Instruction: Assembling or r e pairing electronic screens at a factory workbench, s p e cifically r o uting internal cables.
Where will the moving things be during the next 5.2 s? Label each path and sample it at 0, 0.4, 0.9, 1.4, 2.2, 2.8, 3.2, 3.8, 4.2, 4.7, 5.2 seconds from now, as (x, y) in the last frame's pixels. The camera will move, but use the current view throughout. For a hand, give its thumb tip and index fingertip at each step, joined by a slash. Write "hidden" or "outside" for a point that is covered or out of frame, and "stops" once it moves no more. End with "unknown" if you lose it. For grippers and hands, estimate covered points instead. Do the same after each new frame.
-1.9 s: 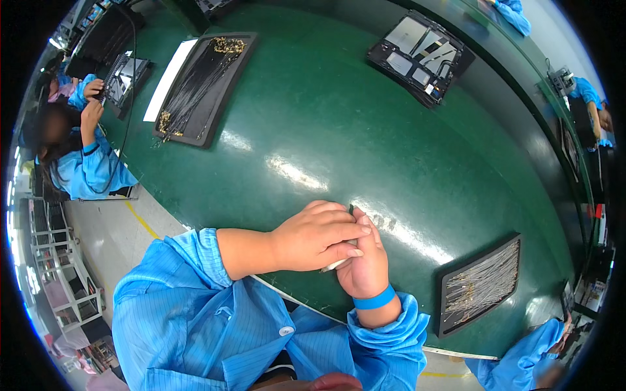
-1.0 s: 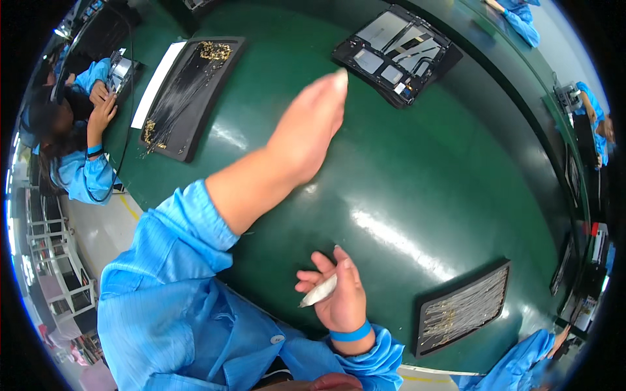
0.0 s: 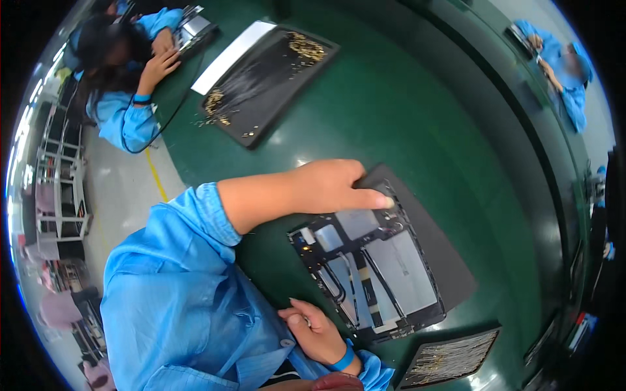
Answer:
open tablet chassis on foam pad: (370, 266) (360, 261) (360, 261) (381, 263) (387, 257) (383, 254) stops
white tape-wrapped pick tool: (317, 321) (304, 325) hidden hidden hidden (323, 330) (353, 317) (354, 293) (336, 285) (358, 278) (364, 280)
thin black antenna cable: hidden hidden (266, 86) hidden hidden hidden (262, 222) (265, 222) (264, 223) (310, 232) (308, 258)
left hand: (379, 203)/(359, 188) (280, 83)/(272, 81) (260, 74)/(255, 78) (335, 238)/(337, 228) (322, 225)/(323, 216) (297, 264)/(308, 258) (318, 268)/(328, 266) (319, 271)/(331, 266) (314, 270)/(330, 264) (303, 220)/(305, 230) (280, 269)/(295, 259)
right hand: (290, 319)/(288, 299) (309, 297)/(301, 288) (309, 320)/(305, 310) (355, 336)/(400, 321) (403, 340)/(409, 334) (337, 296)/(329, 290) (397, 304)/(388, 286) (375, 307)/(388, 287) (345, 280)/(355, 272) (398, 274)/(391, 255) (404, 277)/(401, 258)

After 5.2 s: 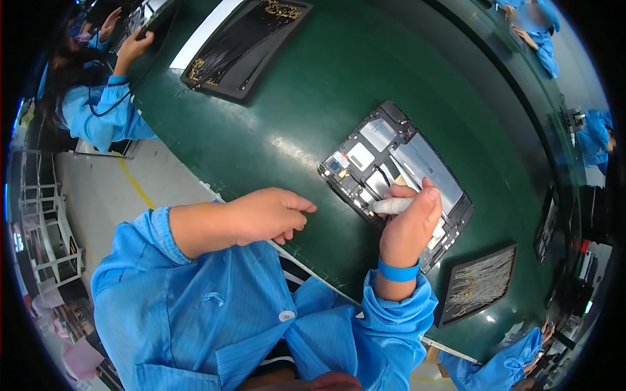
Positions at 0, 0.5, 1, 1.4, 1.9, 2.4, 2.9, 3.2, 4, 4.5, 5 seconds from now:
open tablet chassis on foam pad: (396, 184) (396, 184) (396, 184) (396, 184) (396, 184) (396, 184) (396, 184) (396, 184) (396, 184) (401, 179) (404, 90)
white tape-wrapped pick tool: (391, 205) (387, 211) hidden hidden hidden hidden (410, 285) (421, 264) (414, 287) (411, 298) (434, 224)
thin black antenna cable: (328, 200) (332, 200) (335, 180) (349, 161) (354, 157) (350, 167) (350, 167) (350, 167) (350, 167) hidden hidden
thin grey antenna cable: hidden hidden hidden hidden (469, 297) (385, 273) (394, 245) (395, 244) (395, 244) hidden hidden
left hand: (302, 217)/(312, 207) (313, 225)/(320, 214) (316, 205)/(322, 193) (318, 185)/(317, 190) (322, 183)/(320, 192) (349, 276)/(379, 264) (377, 248)/(391, 243) (378, 242)/(391, 237) (377, 244)/(388, 237) (335, 142)/(332, 137) (338, 95)/(320, 77)
right hand: (432, 189)/(419, 178) (419, 178)/(408, 170) (359, 170)/(360, 165) (439, 220)/(435, 214) (471, 301)/(467, 303) (398, 308)/(399, 307) (444, 262)/(430, 255) (451, 267)/(453, 251) (418, 240)/(420, 233) (439, 268)/(431, 261) (452, 176)/(435, 186)

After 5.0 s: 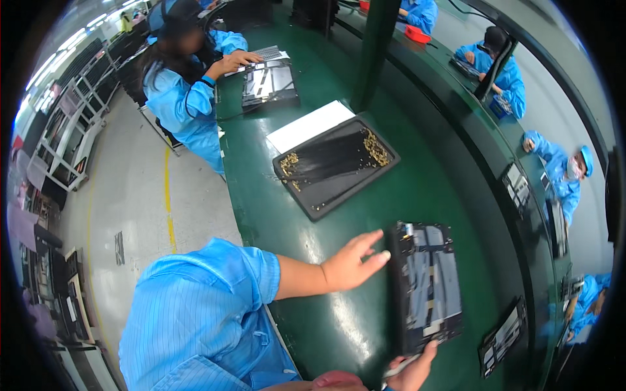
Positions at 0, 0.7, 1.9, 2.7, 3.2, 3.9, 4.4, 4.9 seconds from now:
open tablet chassis on foam pad: (426, 286) (453, 151) stops
open tablet chassis on foam pad: (503, 337) (503, 325) (504, 301) (430, 307) (376, 340) stops
white tape-wrapped pick tool: (401, 367) (470, 350) (472, 322) (348, 338) (288, 355) (300, 351) (323, 335) (343, 340)
thin black antenna cable: hidden hidden hidden hidden hidden (342, 161) (333, 205) (315, 281)
left hand: (382, 256)/(376, 231) (387, 270)/(384, 263) (358, 256)/(361, 251) (405, 293)/(402, 305) (390, 260)/(385, 250) (337, 161)/(329, 164) (351, 246)/(355, 238) (295, 271)/(294, 261)
right hand: (431, 339)/(415, 341) (494, 340)/(484, 337) (492, 321)/(487, 315) (386, 318)/(369, 309) (289, 328)/(286, 318) (305, 323)/(299, 317) (338, 306)/(341, 294) (344, 305)/(340, 306)

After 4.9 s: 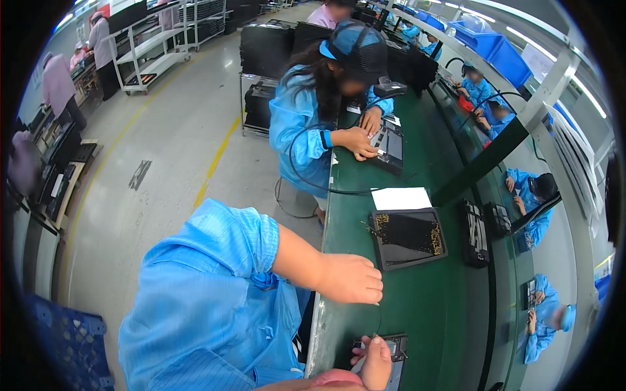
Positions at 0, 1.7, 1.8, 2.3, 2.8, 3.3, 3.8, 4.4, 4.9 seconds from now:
white tape-wrapped pick tool: (358, 366) outside outside (356, 384) (352, 383) (352, 376) (358, 377) hidden hidden
thin black antenna cable: (379, 315) (349, 318) (350, 319) (361, 325) (357, 321) hidden hidden hidden hidden
left hand: (367, 302)/(370, 296) (335, 360)/(344, 363) (333, 360)/(342, 363) (339, 361)/(347, 364) (334, 361)/(343, 363) (335, 362)/(339, 362) (341, 361)/(344, 359) (358, 333)/(339, 333) (367, 326)/(358, 328)
right hand: (376, 340)/(365, 340) outside outside outside/(371, 389) outside/(368, 390) (362, 379)/(360, 375) (382, 378)/(380, 375) (380, 371)/(381, 370) (369, 360)/(366, 358)

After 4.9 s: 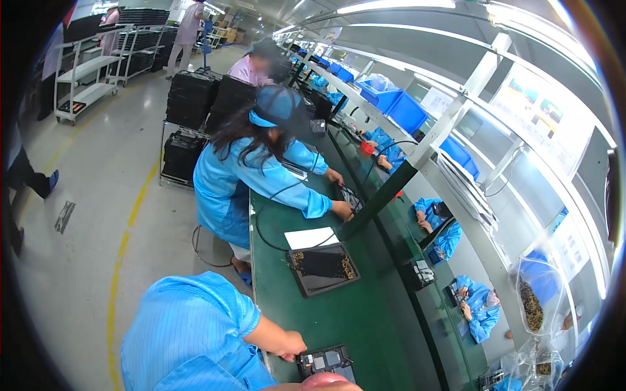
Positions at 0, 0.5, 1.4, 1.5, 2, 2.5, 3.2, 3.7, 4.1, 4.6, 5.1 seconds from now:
open tablet chassis on foam pad: (328, 367) (328, 367) (328, 367) (328, 367) (328, 367) (328, 367) (328, 367) (328, 367) (328, 367) (328, 367) (333, 384)
thin black antenna cable: hidden hidden (292, 374) (295, 374) (311, 385) (312, 384) (312, 375) (312, 368) (312, 368) (312, 368) hidden
left hand: (309, 348)/(300, 352) (300, 357)/(296, 361) (286, 375)/(282, 378) (288, 374)/(283, 377) (304, 373)/(290, 381) (306, 374)/(292, 382) outside outside outside outside (326, 357)/(329, 353)
right hand: (322, 373)/(319, 374) (330, 388)/(326, 386) (327, 373)/(324, 372) (319, 369)/(320, 368) outside outside outside outside outside outside outside

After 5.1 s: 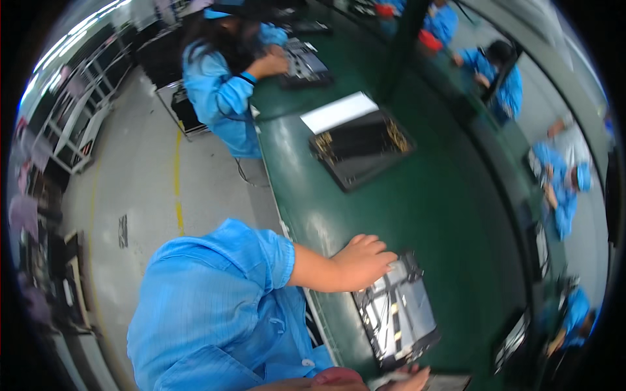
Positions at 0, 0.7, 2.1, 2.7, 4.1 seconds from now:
open tablet chassis on foam pad: (396, 311) (423, 270) (477, 184) stops
open tablet chassis on foam pad: (512, 340) (512, 340) (512, 340) (512, 340) (452, 281)
white tape-wrapped pick tool: (389, 379) hidden (410, 308) (442, 301) (360, 302)
left hand: (384, 273)/(389, 266) (377, 233)/(378, 223) (366, 246)/(365, 239) (404, 260)/(401, 253) (413, 258)/(418, 257)
right hand: (425, 367)/(421, 362) (435, 326)/(427, 321) (438, 298)/(430, 292) (472, 291)/(463, 286) (393, 282)/(377, 275)

